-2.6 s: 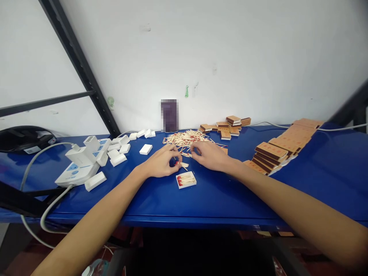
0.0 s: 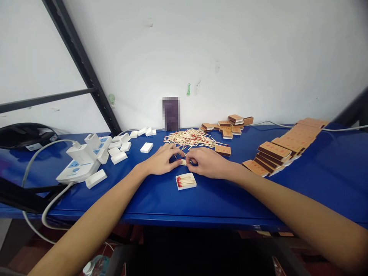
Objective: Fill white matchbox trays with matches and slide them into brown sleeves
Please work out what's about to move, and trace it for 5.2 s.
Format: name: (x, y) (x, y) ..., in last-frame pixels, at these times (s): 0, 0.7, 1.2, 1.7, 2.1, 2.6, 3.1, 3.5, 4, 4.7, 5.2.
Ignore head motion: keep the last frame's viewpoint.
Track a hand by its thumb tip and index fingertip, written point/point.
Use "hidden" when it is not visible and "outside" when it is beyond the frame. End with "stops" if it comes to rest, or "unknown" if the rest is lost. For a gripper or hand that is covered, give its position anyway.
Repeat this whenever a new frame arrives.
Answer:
left hand: (183, 162)/(184, 158) (183, 162)/(185, 154) (182, 160)/(186, 152) (181, 160)/(186, 149) (180, 160)/(188, 150) (180, 158)/(188, 149) (178, 160)/(188, 149) (181, 158)/(188, 150) (181, 156)/(188, 149) stops
right hand: (190, 165)/(190, 167) (189, 160)/(190, 162) (188, 160)/(190, 162) (189, 160)/(190, 162) (189, 160)/(190, 162) (188, 159)/(190, 161) (189, 158)/(191, 161) stops

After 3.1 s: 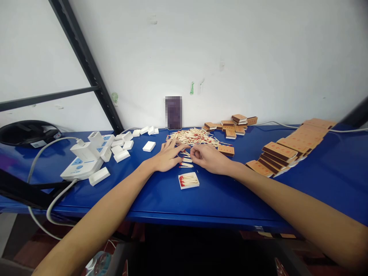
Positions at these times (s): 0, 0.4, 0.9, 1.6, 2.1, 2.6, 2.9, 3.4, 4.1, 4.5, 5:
left hand: (181, 159)/(191, 149) (183, 157)/(191, 149) (183, 155)/(191, 148) (183, 156)/(191, 147) (184, 156)/(191, 146) (185, 157)/(191, 147) (184, 167)/(185, 160) (187, 164)/(182, 163) (187, 164)/(182, 165) (187, 164)/(181, 165) (183, 171)/(180, 169)
right hand: (192, 157)/(194, 160) (192, 157)/(193, 160) (194, 156)/(194, 159) (193, 156)/(194, 159) (193, 155)/(194, 158) (191, 157)/(193, 161) (186, 164)/(191, 164) (188, 165)/(191, 163) (189, 163)/(192, 165) (189, 163)/(191, 163) (188, 170)/(192, 169)

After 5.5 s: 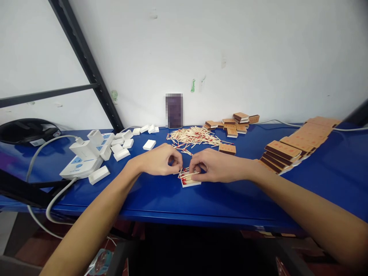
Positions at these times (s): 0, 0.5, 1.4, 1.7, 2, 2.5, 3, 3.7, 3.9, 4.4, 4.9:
white tray with matches: (190, 179) (190, 179) (190, 179) (190, 179) (190, 179) (190, 179) (190, 179) (191, 179) (192, 178) (191, 172) (188, 168)
left hand: (176, 169)/(179, 173) (181, 181)/(175, 174) (180, 159)/(175, 162) (187, 148)/(183, 154) (191, 152)/(188, 157) (180, 180)/(187, 168) (184, 178)/(187, 173) (193, 178)/(185, 176) (196, 177)/(190, 173) (192, 183)/(196, 168) (190, 177)/(180, 161)
right hand: (194, 177)/(193, 178) (198, 175)/(199, 179) (189, 169)/(194, 172) (187, 151)/(190, 146) (188, 151)/(189, 150) (191, 173)/(191, 174) (194, 163)/(196, 166) (202, 165)/(203, 166) (201, 162)/(201, 163) (201, 163)/(202, 164) (195, 170)/(197, 169)

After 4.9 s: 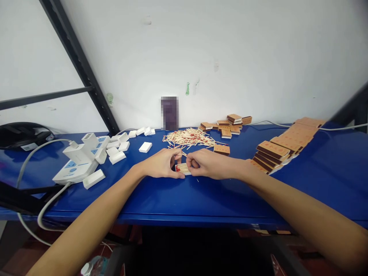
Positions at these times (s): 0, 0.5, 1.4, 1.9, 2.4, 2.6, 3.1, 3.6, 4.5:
left hand: (186, 179)/(176, 164) (173, 156)/(178, 152) (173, 155)/(176, 155) (169, 142)/(171, 143) (169, 147)/(169, 151) (170, 153)/(174, 152) (178, 160)/(180, 162) (178, 158)/(182, 155) (178, 160)/(180, 155)
right hand: (191, 172)/(193, 171) (190, 149)/(192, 150) (192, 154)/(185, 154) (193, 161)/(189, 164) (186, 158)/(183, 156) (186, 157)/(183, 158) (185, 158)/(184, 158) (186, 157)/(183, 158) (190, 157)/(183, 157)

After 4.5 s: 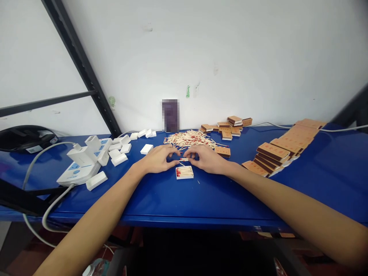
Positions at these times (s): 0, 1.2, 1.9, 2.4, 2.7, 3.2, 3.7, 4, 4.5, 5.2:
few red-tipped matches: (184, 159) (187, 159) (182, 168) (189, 171) hidden hidden hidden hidden hidden hidden
left hand: (179, 162)/(180, 157) (180, 168)/(177, 170) (182, 180)/(178, 171) (182, 167)/(179, 167) (183, 171)/(180, 169) (186, 171)/(178, 171) (182, 163)/(177, 169) (183, 166)/(177, 170) (182, 167)/(175, 170) (185, 170)/(174, 171)
right hand: (190, 159)/(183, 159) (193, 160)/(193, 162) (184, 172)/(188, 173) (194, 158)/(193, 160) (193, 158)/(195, 161) (194, 156)/(195, 157) (193, 168)/(197, 171) (192, 169)/(190, 164) (188, 172)/(187, 169) (186, 168)/(187, 167)

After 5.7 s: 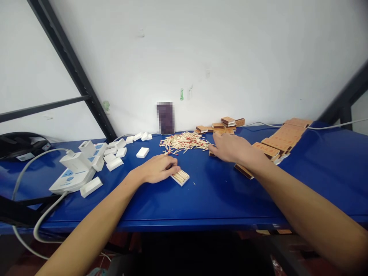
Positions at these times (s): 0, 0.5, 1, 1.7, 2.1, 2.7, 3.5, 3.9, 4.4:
white tray with matches: (180, 176) (180, 176) (180, 171) (176, 167) hidden hidden hidden hidden hidden
brown matchbox sleeve: (216, 152) (198, 171) (194, 172) (183, 166) (188, 163) (241, 164) (243, 164) stops
brown matchbox sleeve: (228, 121) (228, 121) (228, 121) (228, 121) (228, 121) (228, 121) (226, 119) (228, 112) (257, 143)
left hand: (181, 168)/(172, 173) (176, 183)/(181, 171) (179, 177)/(178, 170) (182, 179)/(184, 160) (182, 173)/(184, 154) (182, 171)/(183, 167) (153, 149)/(151, 147) (204, 154)/(194, 140) (261, 180)/(235, 162)
right hand: (210, 145)/(215, 143) (201, 178)/(197, 170) (194, 179)/(193, 171) (184, 174)/(179, 164) (187, 167)/(183, 159) (242, 165)/(245, 165) (221, 125)/(224, 120) (228, 120)/(226, 110) (254, 150)/(248, 136)

